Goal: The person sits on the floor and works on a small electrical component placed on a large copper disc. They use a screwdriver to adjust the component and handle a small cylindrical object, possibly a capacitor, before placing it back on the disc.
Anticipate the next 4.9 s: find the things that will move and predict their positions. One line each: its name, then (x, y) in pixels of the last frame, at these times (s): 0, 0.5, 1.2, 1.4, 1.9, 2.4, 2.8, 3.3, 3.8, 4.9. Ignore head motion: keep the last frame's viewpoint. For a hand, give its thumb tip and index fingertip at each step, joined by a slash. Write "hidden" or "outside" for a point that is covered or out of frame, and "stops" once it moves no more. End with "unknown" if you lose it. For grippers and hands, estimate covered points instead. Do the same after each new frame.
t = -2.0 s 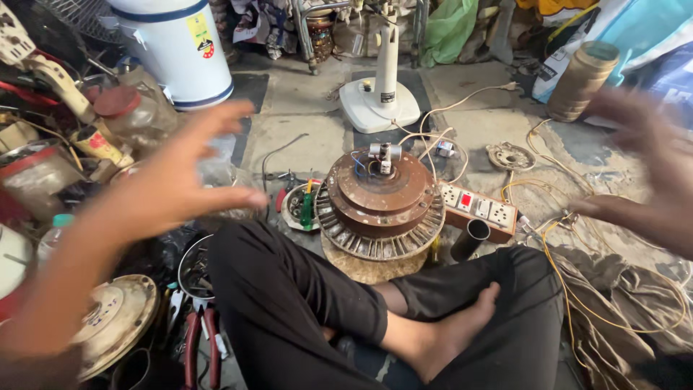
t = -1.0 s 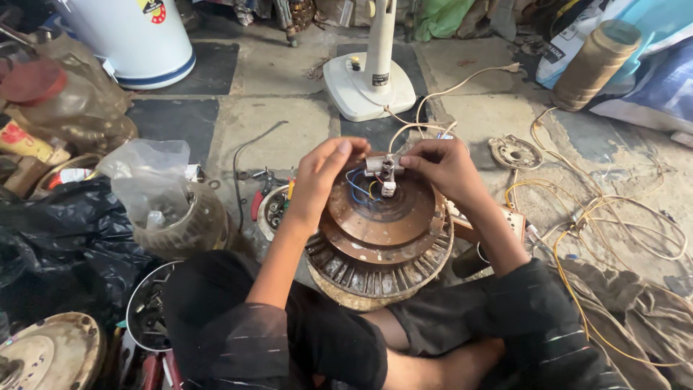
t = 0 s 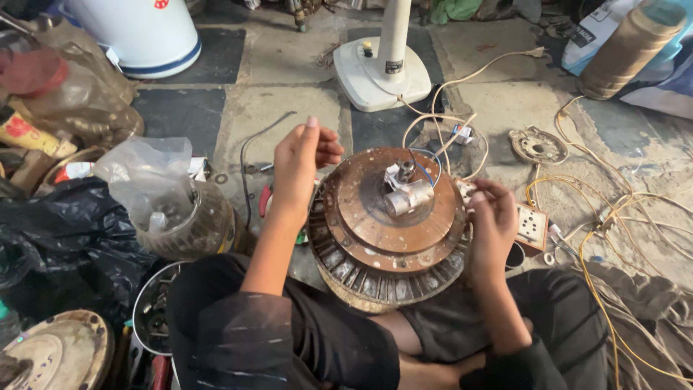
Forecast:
silver capacitor with wires and terminal block: (408, 197) (419, 187) (409, 175) (394, 172) (387, 172) (389, 175) (385, 174) (388, 173) (390, 171) (407, 171)
left hand: (308, 121)/(330, 142) (310, 133)/(330, 147) (342, 143)/(355, 154) (368, 161)/(383, 159) (370, 164)/(381, 162) (373, 193)/(368, 176) (392, 223)/(396, 210) (402, 226)/(394, 210) (400, 220)/(401, 208) (392, 209)/(387, 195)
right hand: (474, 198)/(479, 185) (422, 211)/(441, 171) (439, 211)/(435, 176) (437, 213)/(427, 178) (455, 211)/(449, 183) (414, 228)/(422, 208) (422, 220)/(428, 201) (419, 217)/(419, 204) (418, 210)/(424, 202) (415, 209)/(416, 182)

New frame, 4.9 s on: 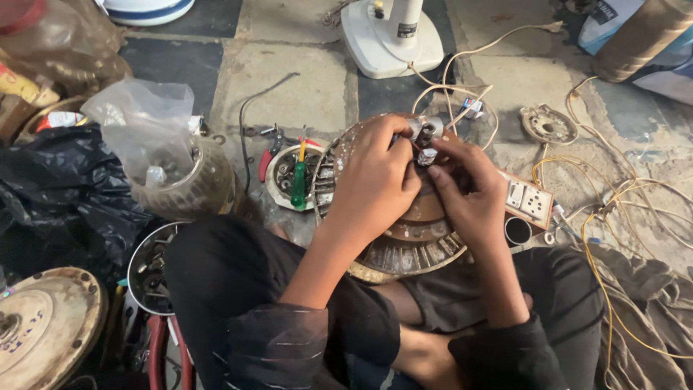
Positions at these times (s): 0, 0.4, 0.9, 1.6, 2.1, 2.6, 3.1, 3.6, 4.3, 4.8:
yellow tester screwdriver: hidden hidden hidden hidden hidden hidden hidden hidden (481, 246) (459, 203)
left hand: (411, 168)/(407, 153) (415, 173)/(408, 153) (415, 169)/(412, 159) (413, 168)/(407, 161) (416, 171)/(408, 165) (419, 171)/(411, 166) (423, 169)/(420, 164) (421, 168)/(415, 161) stops
right hand: (432, 171)/(437, 142) (437, 175)/(436, 142) (447, 176)/(439, 140) (445, 179)/(439, 142) (467, 174)/(469, 136) (610, 380)/(608, 375) (437, 250)/(443, 240) (438, 241)/(450, 231) (471, 249)/(485, 237) (467, 216)/(473, 197)

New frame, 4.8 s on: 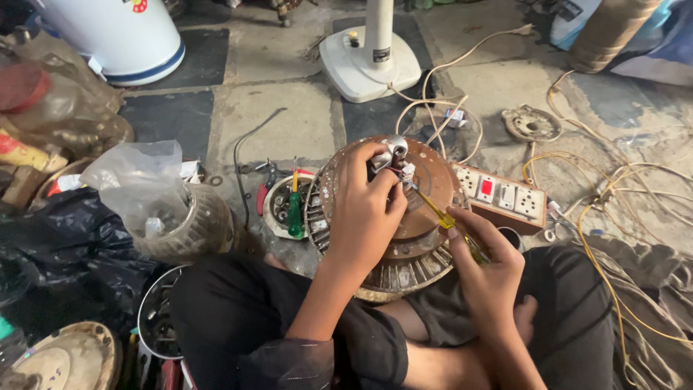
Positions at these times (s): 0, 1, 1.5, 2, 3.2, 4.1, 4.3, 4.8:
yellow tester screwdriver: (442, 218) (445, 209) (448, 204) (458, 205) (458, 201) stops
right hand: (452, 230)/(455, 210) (458, 210)/(449, 215) (451, 207)/(452, 201) (456, 211)/(472, 185) (454, 210)/(464, 186) (449, 214)/(464, 179) (452, 206)/(463, 188) (446, 210)/(457, 186)

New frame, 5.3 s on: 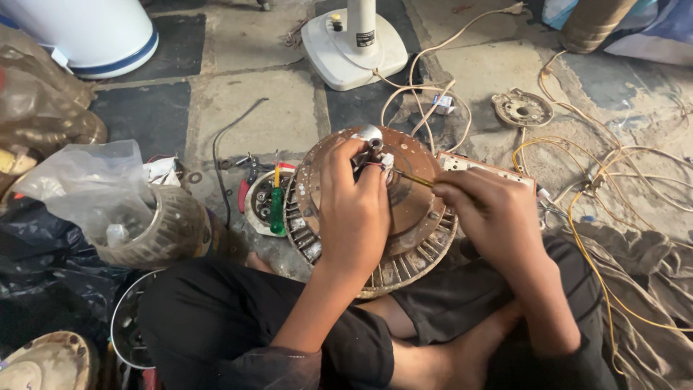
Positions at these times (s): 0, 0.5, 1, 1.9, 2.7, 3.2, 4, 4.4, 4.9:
yellow tester screwdriver: (433, 186) (446, 187) (449, 194) (396, 231) (421, 159) (386, 208) (390, 199) (391, 196) (394, 195)
left hand: (382, 173)/(378, 167) (383, 175)/(379, 166) (390, 198)/(372, 171) (359, 205)/(368, 191) (353, 195)/(353, 178) (347, 172)/(348, 164) (342, 144)/(341, 134) (335, 172)/(340, 157) (343, 188)/(355, 169)
right hand: (437, 194)/(443, 175) (433, 199)/(449, 174) (441, 207)/(449, 185) (390, 208)/(388, 190) (388, 190)/(403, 167) (373, 194)/(377, 180) (376, 192)/(377, 175) (388, 193)/(373, 174) (382, 189)/(377, 170)

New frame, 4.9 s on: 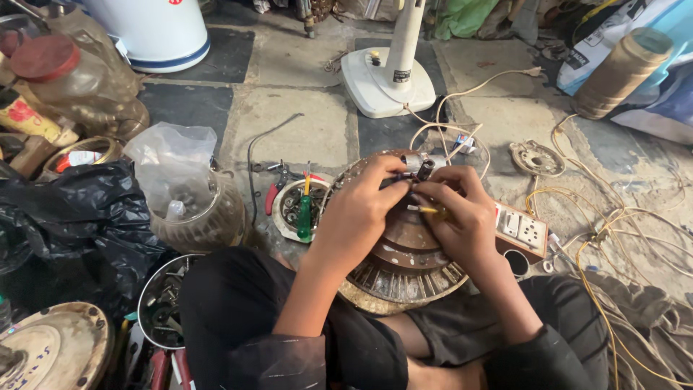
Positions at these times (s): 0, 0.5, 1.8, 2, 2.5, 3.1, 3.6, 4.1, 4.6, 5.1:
yellow tester screwdriver: (431, 210) (420, 213) (481, 156) (482, 165) (480, 177) (437, 199) (466, 159) (472, 161) (469, 206) (452, 244)
left hand: (391, 195)/(405, 181) (399, 195)/(408, 156) (392, 211)/(395, 203) (396, 211)/(396, 202) (400, 207)/(396, 198) (393, 207)/(395, 195) (398, 203)/(394, 198) (405, 203)/(397, 197) (404, 204)/(400, 196) (406, 201)/(403, 195)
right hand: (419, 204)/(420, 185) (407, 210)/(419, 196) (462, 171)/(461, 147) (461, 173)/(456, 154) (453, 189)/(450, 172) (420, 192)/(428, 183) (432, 186)/(431, 179) (439, 187)/(434, 177) (464, 225)/(463, 216) (458, 263)/(467, 240)

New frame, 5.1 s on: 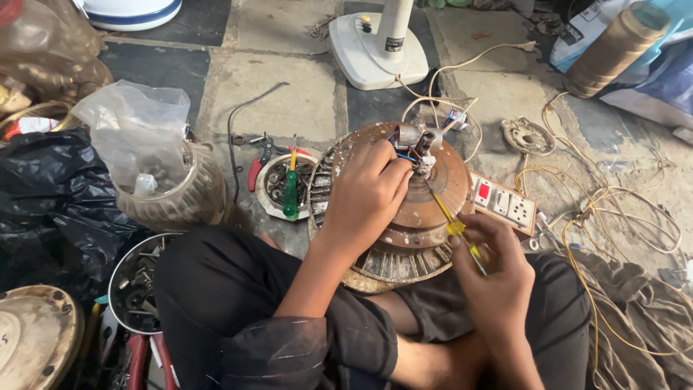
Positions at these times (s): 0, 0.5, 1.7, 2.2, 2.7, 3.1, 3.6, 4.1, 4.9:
yellow tester screwdriver: (453, 222) (454, 221) (464, 212) (464, 214) (466, 213) (464, 214) (461, 213) (466, 206) (452, 194)
right hand: (458, 242)/(468, 219) (457, 237)/(467, 215) (465, 224)/(474, 207) (458, 219)/(471, 206) (460, 216)/(473, 204) (464, 215)/(473, 206) (453, 217)/(469, 203) (461, 211)/(478, 197) (459, 202)/(465, 195)

